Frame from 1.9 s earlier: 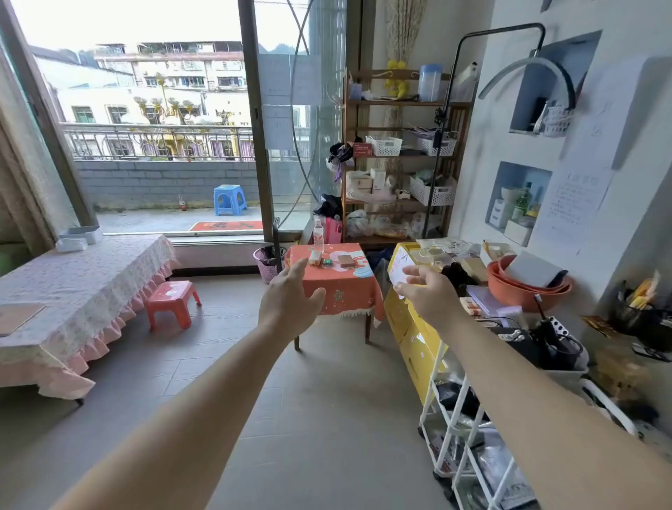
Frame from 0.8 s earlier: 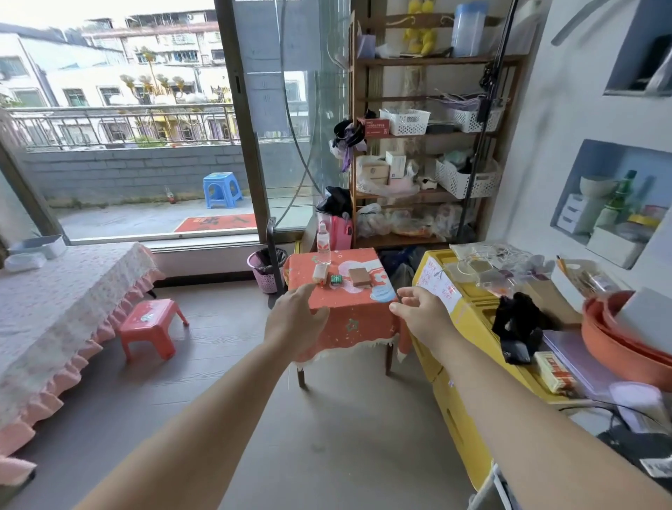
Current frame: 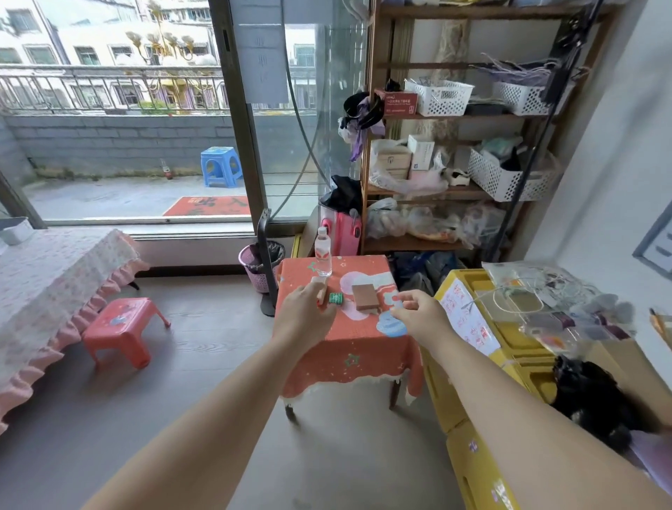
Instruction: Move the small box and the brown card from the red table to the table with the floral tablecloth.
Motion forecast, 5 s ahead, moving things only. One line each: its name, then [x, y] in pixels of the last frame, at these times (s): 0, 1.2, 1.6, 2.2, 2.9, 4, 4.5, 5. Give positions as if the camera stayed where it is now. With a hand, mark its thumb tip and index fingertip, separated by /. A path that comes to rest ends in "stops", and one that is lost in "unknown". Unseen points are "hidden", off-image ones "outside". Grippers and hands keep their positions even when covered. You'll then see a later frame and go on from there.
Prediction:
small green box: [336, 299] [336, 299] [336, 299] [339, 296] [342, 300] [270, 250] [152, 262] [43, 286]
brown card: [365, 297] [365, 297] [365, 297] [364, 293] [360, 295] [297, 235] [192, 236] [92, 250]
left hand: [334, 301]/[323, 284] [339, 244]/[335, 245] [337, 273]/[332, 274] [339, 293]/[333, 295] [341, 298]/[334, 294] [273, 247]/[263, 247] [154, 258]/[141, 259] [46, 280]/[27, 284]
right hand: [392, 307]/[395, 296] [373, 250]/[379, 249] [367, 277]/[373, 276] [358, 293]/[380, 293] [358, 298]/[372, 294] [301, 232]/[301, 232] [199, 235]/[195, 231] [99, 248]/[92, 244]

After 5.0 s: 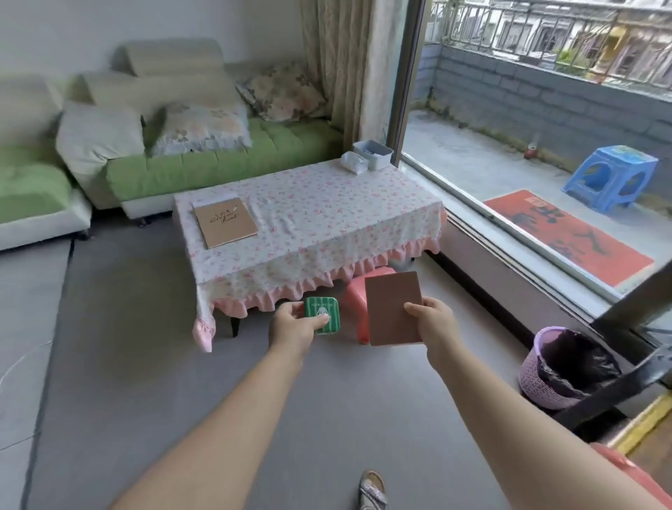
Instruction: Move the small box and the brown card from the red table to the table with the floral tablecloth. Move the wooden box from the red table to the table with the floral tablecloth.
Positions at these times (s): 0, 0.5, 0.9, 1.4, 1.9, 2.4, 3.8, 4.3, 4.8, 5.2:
small green box: [322, 314] [305, 227] [282, 192] [267, 165] [266, 160] [269, 181] [265, 206] [264, 197] [263, 187] [263, 187]
brown card: [395, 308] [354, 223] [322, 191] [301, 162] [297, 159] [292, 182] [283, 207] [279, 196] stops
left hand: [327, 316]/[312, 304] [307, 231]/[294, 226] [286, 195]/[274, 192] [269, 168]/[260, 168] [267, 162]/[259, 163] [271, 183]/[263, 186] [265, 209]/[262, 215] [275, 165]/[272, 169] [305, 148]/[303, 149] [357, 159]/[356, 162]
right hand: [404, 308]/[400, 302] [362, 223]/[358, 219] [329, 190]/[326, 187] [307, 161]/[304, 158] [302, 155]/[301, 156] [296, 179]/[296, 180] [292, 204]/[295, 206] [296, 167]/[300, 169] [327, 157]/[334, 160] [375, 177]/[383, 182]

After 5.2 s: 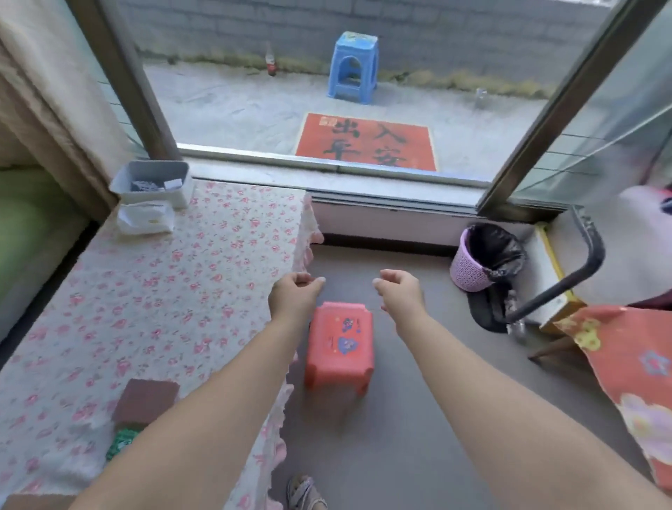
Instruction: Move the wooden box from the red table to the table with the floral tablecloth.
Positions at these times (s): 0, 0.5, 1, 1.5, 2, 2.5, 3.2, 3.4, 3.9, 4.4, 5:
left hand: [321, 276]/[312, 277] [577, 355]/[555, 346] outside outside outside outside outside outside outside outside outside
right hand: [376, 282]/[378, 274] [641, 397]/[640, 386] outside outside outside outside outside outside outside outside outside

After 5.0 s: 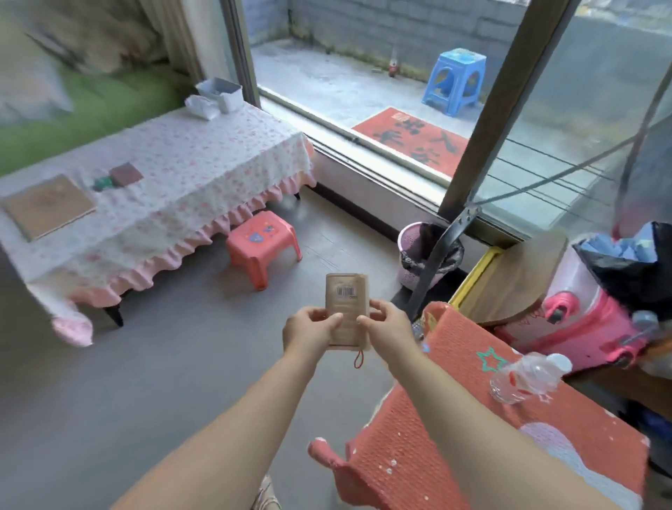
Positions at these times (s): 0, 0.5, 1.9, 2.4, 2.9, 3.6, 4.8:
wooden box with barcode: [348, 310] [181, 239] [75, 92] [68, 86] [92, 81] [135, 139] [112, 90]
left hand: [340, 314]/[330, 311] [188, 247]/[182, 248] [88, 110]/[87, 118] [84, 106]/[80, 112] [106, 104]/[102, 106] [143, 152]/[143, 158] [129, 100]/[127, 104]
right hand: [360, 320]/[360, 301] [207, 251]/[206, 237] [100, 109]/[103, 106] [94, 105]/[98, 105] [111, 98]/[112, 99] [148, 148]/[150, 151] [145, 101]/[151, 104]

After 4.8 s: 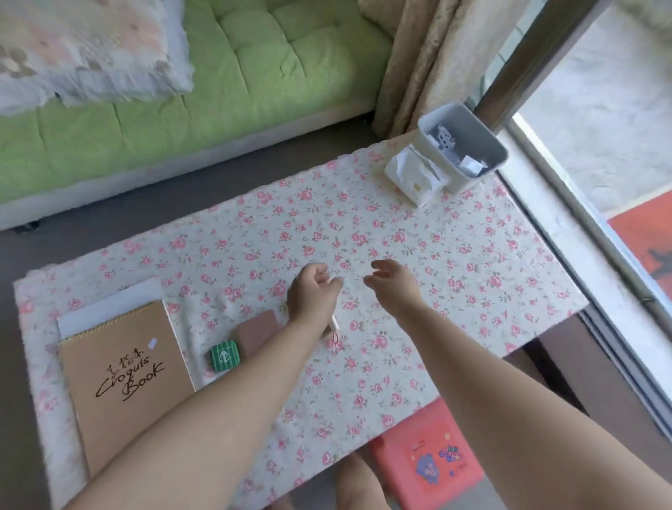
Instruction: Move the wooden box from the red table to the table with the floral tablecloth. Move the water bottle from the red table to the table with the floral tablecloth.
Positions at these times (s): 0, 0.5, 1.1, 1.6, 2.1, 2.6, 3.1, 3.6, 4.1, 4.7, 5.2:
left hand: [338, 275]/[326, 265] [462, 322]/[456, 303] outside unknown
right hand: [367, 277]/[371, 262] [497, 346]/[497, 327] outside unknown

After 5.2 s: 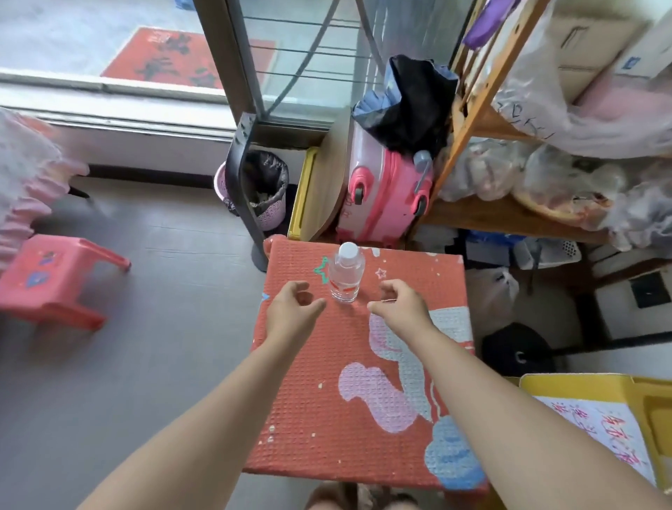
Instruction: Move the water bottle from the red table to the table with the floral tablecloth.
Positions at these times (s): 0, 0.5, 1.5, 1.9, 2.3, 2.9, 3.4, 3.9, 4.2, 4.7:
clear water bottle: [346, 273] [348, 269] [350, 222] [295, 208] outside outside outside outside outside outside
left hand: [324, 296]/[309, 283] [354, 295]/[331, 256] [373, 261]/[356, 241] [326, 255]/[308, 227] [49, 326]/[56, 269] outside outside outside outside outside
right hand: [366, 304]/[376, 284] [340, 294]/[356, 252] [343, 234]/[344, 197] [284, 224]/[282, 169] outside outside outside outside outside outside

